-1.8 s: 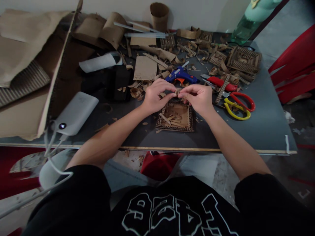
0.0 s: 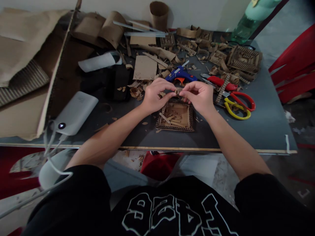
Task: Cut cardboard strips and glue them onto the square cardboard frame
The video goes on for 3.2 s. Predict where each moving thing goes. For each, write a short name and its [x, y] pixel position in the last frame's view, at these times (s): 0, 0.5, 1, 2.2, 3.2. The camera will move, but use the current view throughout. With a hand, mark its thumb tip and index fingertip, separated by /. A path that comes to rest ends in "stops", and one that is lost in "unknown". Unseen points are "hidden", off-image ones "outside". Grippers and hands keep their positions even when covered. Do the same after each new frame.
left hand: [177, 95]/[175, 92] [178, 95]/[175, 92] [178, 94]/[175, 92] [174, 89]/[171, 87] [180, 96]/[176, 93]
right hand: [179, 94]/[182, 93] [176, 98]/[183, 95] [181, 88]/[177, 88] [184, 92]/[185, 105] [176, 94]/[177, 97]

